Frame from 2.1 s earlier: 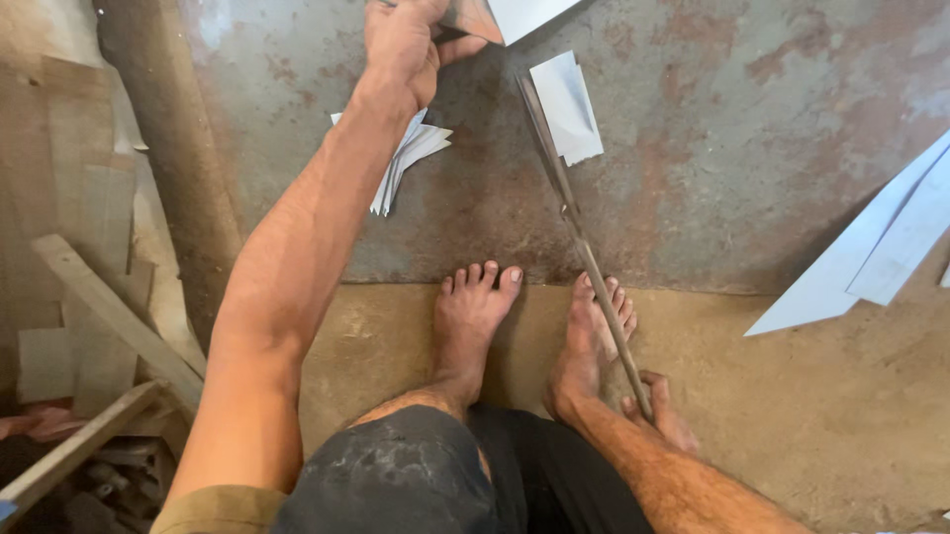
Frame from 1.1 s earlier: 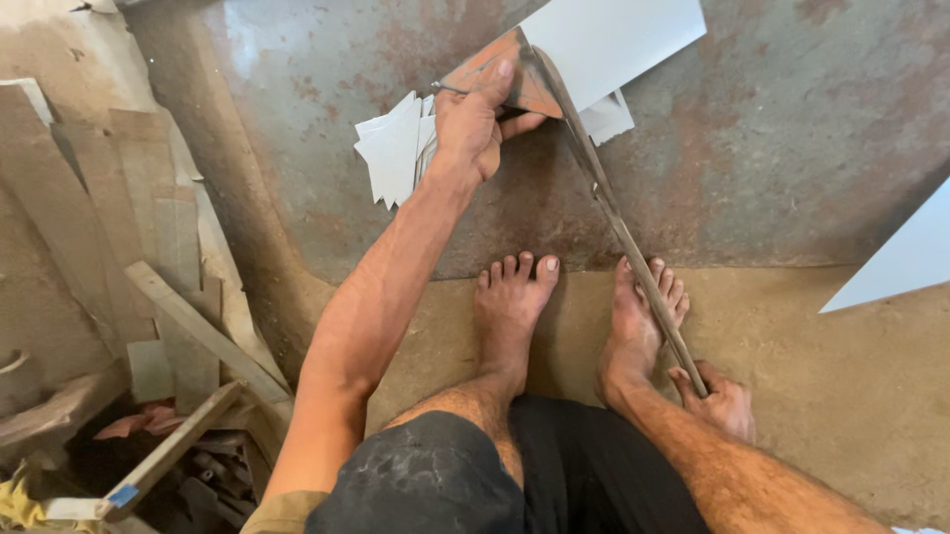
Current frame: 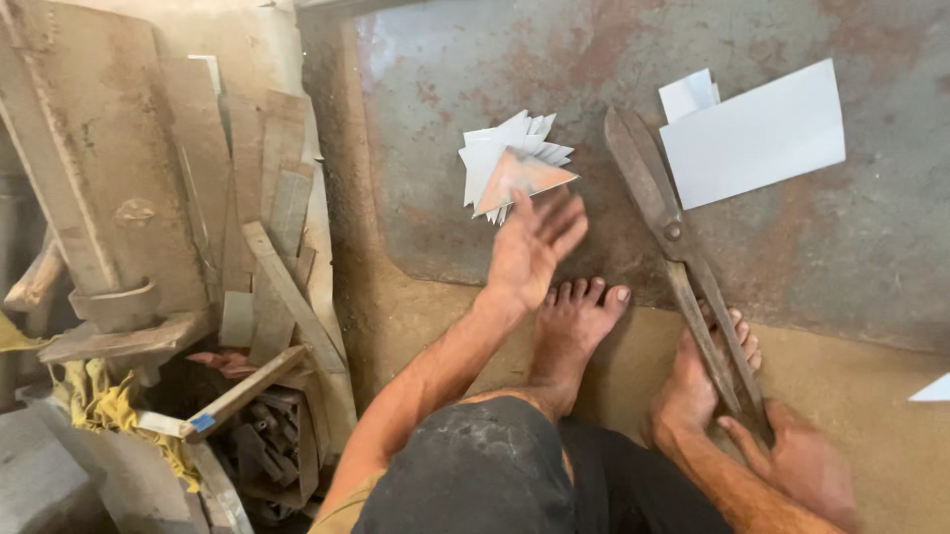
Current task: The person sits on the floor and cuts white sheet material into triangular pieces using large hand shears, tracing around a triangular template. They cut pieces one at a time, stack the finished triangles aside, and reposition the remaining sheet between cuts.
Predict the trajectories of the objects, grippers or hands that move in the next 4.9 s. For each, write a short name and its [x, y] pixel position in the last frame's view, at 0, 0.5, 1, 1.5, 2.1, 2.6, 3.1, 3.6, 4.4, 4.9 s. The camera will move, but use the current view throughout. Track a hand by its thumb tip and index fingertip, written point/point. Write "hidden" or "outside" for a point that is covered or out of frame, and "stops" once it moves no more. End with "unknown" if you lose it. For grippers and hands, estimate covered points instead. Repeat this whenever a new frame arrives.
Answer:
large metal hand shears: [672, 233] [645, 160] stops
rusty triangular template: [517, 179] [524, 165] [506, 162] [491, 160] [491, 155] [479, 158] [596, 205] [639, 238] stops
wide white sheet piece: [753, 135] [737, 147] [781, 202] [697, 234] [682, 233] [684, 230] [669, 234] [681, 233] stops
left hand: [543, 210]/[560, 208] [518, 195]/[512, 136] [501, 180]/[478, 130] [476, 170]/[470, 139] [470, 166]/[461, 125] [460, 155]/[461, 136] [572, 202]/[569, 196] [614, 246]/[609, 229] [607, 263]/[608, 236] [616, 276]/[604, 223]
right hand: [733, 417]/[765, 412] [754, 185]/[756, 84] [836, 196]/[857, 170] [699, 245]/[736, 196] [659, 285]/[701, 215] [661, 283]/[705, 215] [650, 289]/[687, 227] [649, 290]/[673, 239] [651, 298]/[665, 266] [653, 292]/[664, 266]

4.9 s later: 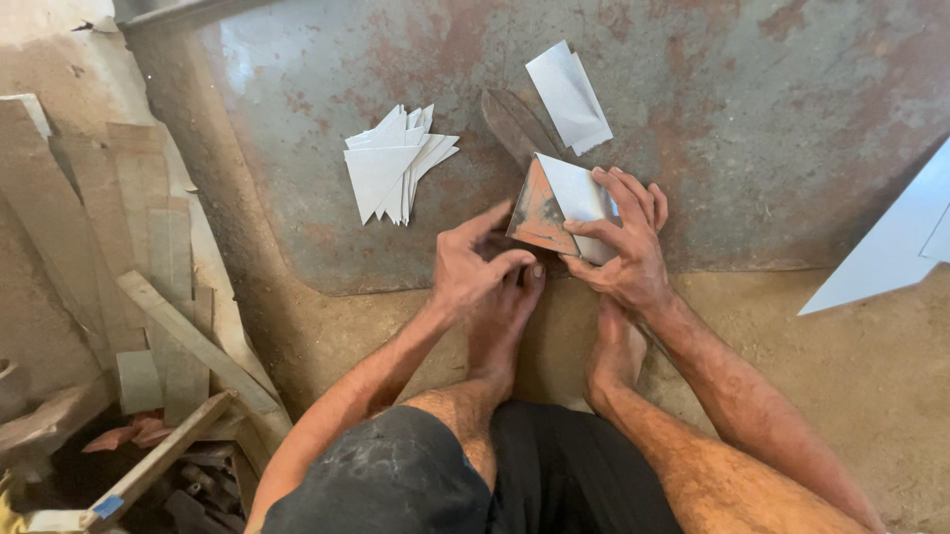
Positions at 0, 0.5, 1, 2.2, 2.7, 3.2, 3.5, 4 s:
large metal hand shears: [514, 128] [514, 128] [579, 196] [588, 191] [585, 190] [587, 197] [581, 199] [587, 194]
rusty triangular template: [539, 215] [539, 212] [458, 109] [497, 67] [496, 68] [531, 141] [510, 143] [374, 161]
wide white sheet piece: [579, 200] [578, 199] [531, 89] [564, 49] [563, 56] [600, 131] [597, 129] [592, 127]
left hand: [527, 252]/[507, 201] [544, 228]/[514, 177] [480, 127]/[436, 60] [505, 78]/[476, 11] [505, 75]/[478, 8] [540, 152]/[513, 95] [512, 160]/[486, 96] [361, 166]/[346, 137]
right hand: [567, 260]/[570, 233] [567, 257]/[569, 229] [652, 339]/[687, 307] [675, 376]/[685, 359] [663, 359]/[677, 368] [664, 373]/[679, 360] [654, 362]/[682, 369] [602, 175]/[655, 106]

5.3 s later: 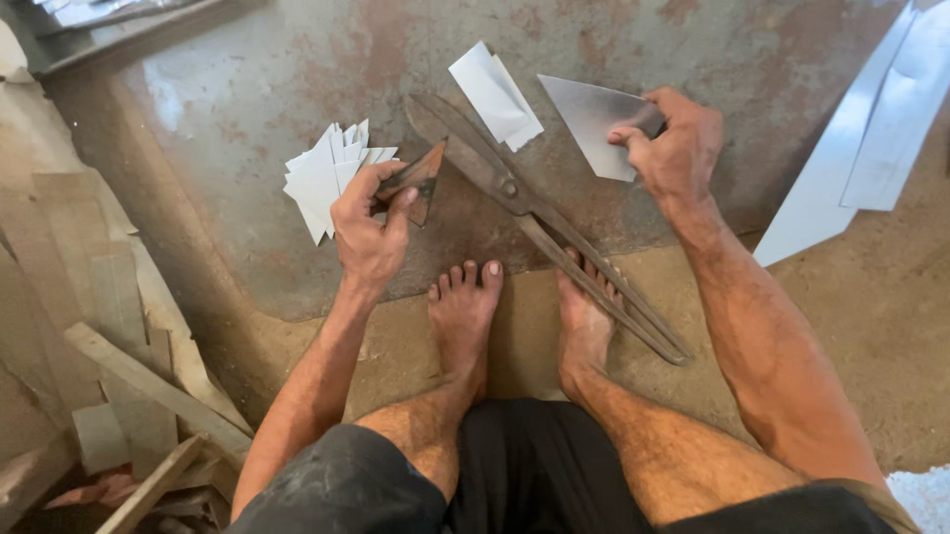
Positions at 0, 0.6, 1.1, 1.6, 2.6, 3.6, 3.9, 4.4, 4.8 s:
rusty triangular template: [419, 181] [507, 216] [484, 215] [481, 213] [482, 213] [444, 180] [351, 64] [413, 97] [414, 95]
wide white sheet piece: [597, 122] [546, 228] [516, 187] [522, 186] [521, 187] [501, 166] [397, 42] [460, 61] [457, 61]
left hand: [409, 190]/[400, 168] [501, 215]/[497, 183] [473, 245]/[449, 177] [439, 234]/[430, 213] [475, 199]/[482, 194] [441, 168]/[441, 166] [331, 41]/[344, 29] [400, 75]/[413, 71] [404, 78]/[415, 75]
right hand: [606, 131]/[637, 105] [559, 185]/[540, 186] [521, 245]/[529, 194] [524, 243]/[527, 213] [525, 240]/[526, 209] [598, 274]/[612, 229] [644, 353]/[666, 345] [644, 368]/[643, 359] [645, 359]/[653, 345]

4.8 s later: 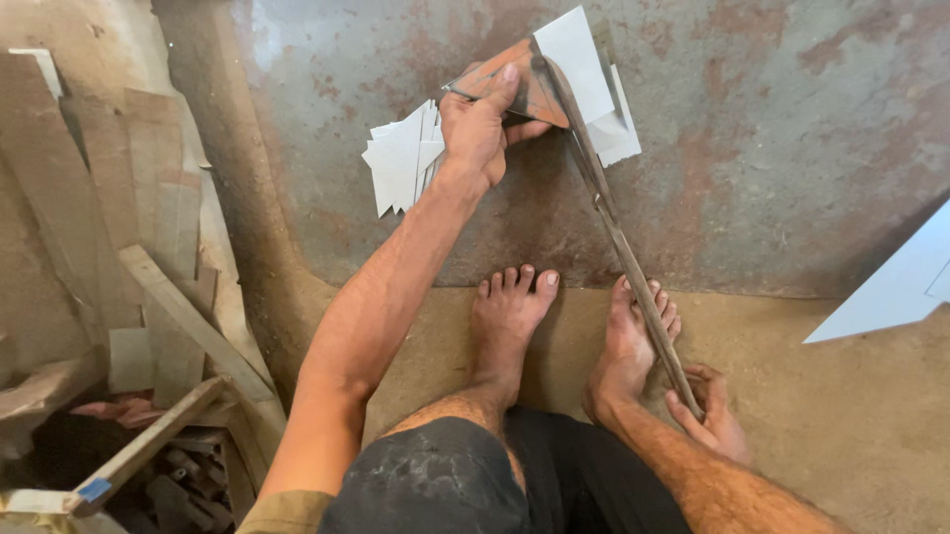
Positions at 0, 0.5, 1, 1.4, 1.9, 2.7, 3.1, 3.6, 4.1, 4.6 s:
large metal hand shears: [601, 203] [590, 204] [596, 202] [600, 213] [550, 167] stops
rusty triangular template: [517, 86] [516, 88] [545, 150] [426, 163] [407, 144] [391, 159] [410, 169] [443, 176] [469, 181] [540, 211]
wide white sheet piece: [577, 62] [575, 67] [594, 128] stops
long white strip with slanted end: [891, 289] [891, 289] [891, 289] [891, 289] [891, 289] [891, 289] [891, 289] outside outside [827, 135]
short white rectangular strip: [941, 285] [941, 285] [941, 285] [941, 285] [941, 285] outside outside outside outside hidden
left hand: [513, 66]/[522, 66] [512, 66]/[522, 67] [539, 130]/[548, 125] [460, 213]/[483, 209] [409, 171]/[381, 123] [370, 162]/[366, 150] [392, 171]/[387, 160] [430, 176]/[424, 156] [450, 182]/[445, 165] [512, 209]/[523, 190]
right hand: [672, 393]/[681, 381] [654, 381]/[662, 386] [657, 383]/[670, 388] [657, 375]/[678, 386] [696, 363]/[711, 359] [935, 227]/outside outside outside outside [646, 236]/[633, 241]

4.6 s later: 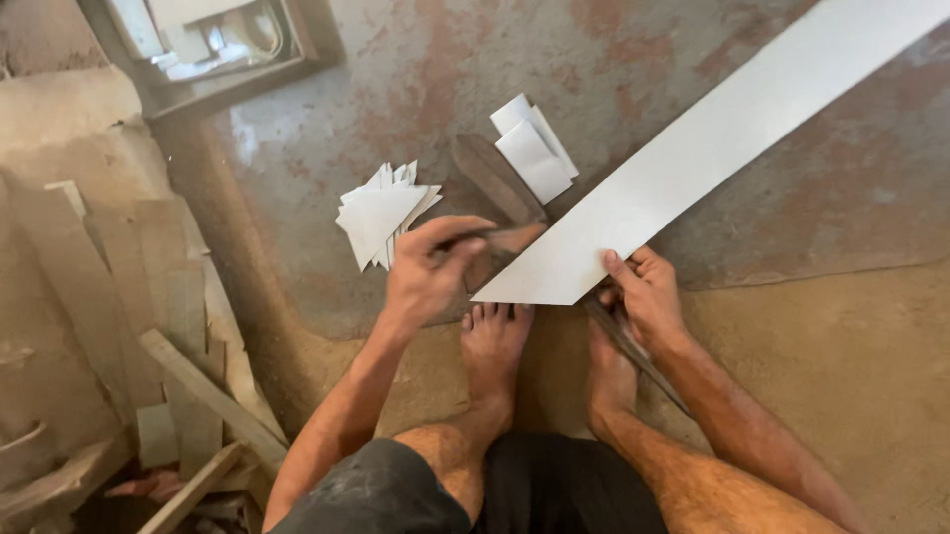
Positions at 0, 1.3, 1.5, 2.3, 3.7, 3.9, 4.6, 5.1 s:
rusty triangular template: [502, 243] [512, 271] [513, 270] [491, 246] [514, 296] [525, 300] [547, 294] [525, 242]
long white strip with slanted end: [720, 133] [676, 144] [678, 143] [686, 121] [839, 111] stops
short white rectangular strip: hidden hidden hidden hidden outside outside [831, 157] [656, 166]
left hand: [476, 245]/[482, 227] [484, 291]/[469, 263] [485, 290]/[470, 262] [467, 249]/[462, 234] [489, 302]/[484, 304] [499, 312]/[495, 312] [518, 303]/[518, 298] [503, 263]/[494, 268]
right hand: [613, 249]/[604, 255] [542, 298]/[546, 268] [541, 300]/[546, 268] [562, 291]/[571, 250] outside outside [593, 283]/[599, 267] [688, 234]/[690, 219]

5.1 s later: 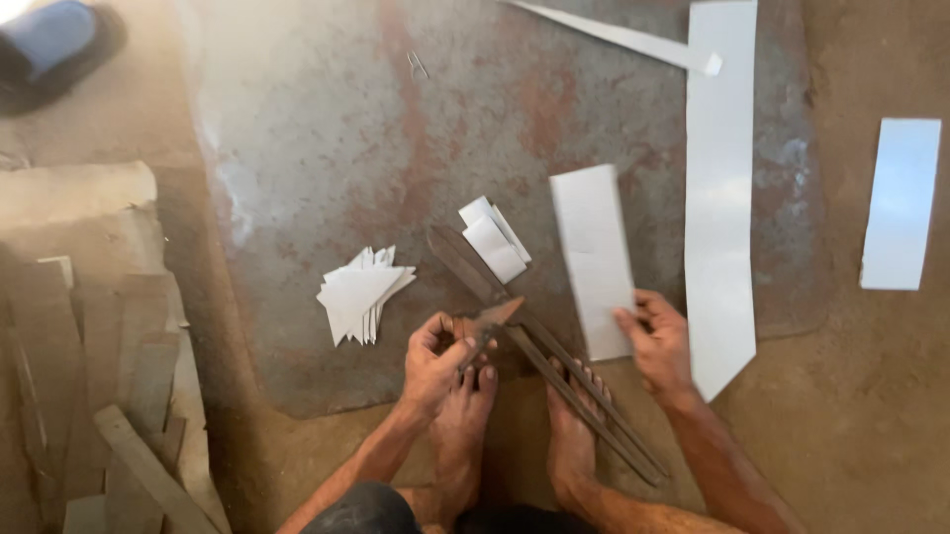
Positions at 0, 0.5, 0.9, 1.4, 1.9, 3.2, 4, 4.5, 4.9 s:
rusty triangular template: [490, 322] [478, 327] [447, 311] [507, 371] [506, 352] [511, 357] stops
short white rectangular strip: [594, 260] [539, 291] [523, 333] [555, 354] [517, 309] [507, 309] stops
left hand: [470, 340]/[462, 345] [474, 349]/[465, 341] [475, 347]/[442, 286] [497, 370]/[502, 353] [495, 353]/[499, 341] [495, 363]/[486, 317] [498, 357]/[486, 315] [498, 358]/[481, 315] [500, 353]/[494, 316]
right hand: [626, 316]/[627, 304] [568, 344]/[567, 327] [570, 362]/[562, 340] [584, 332]/[584, 295] [533, 375]/[526, 371] [536, 371]/[531, 368] stops

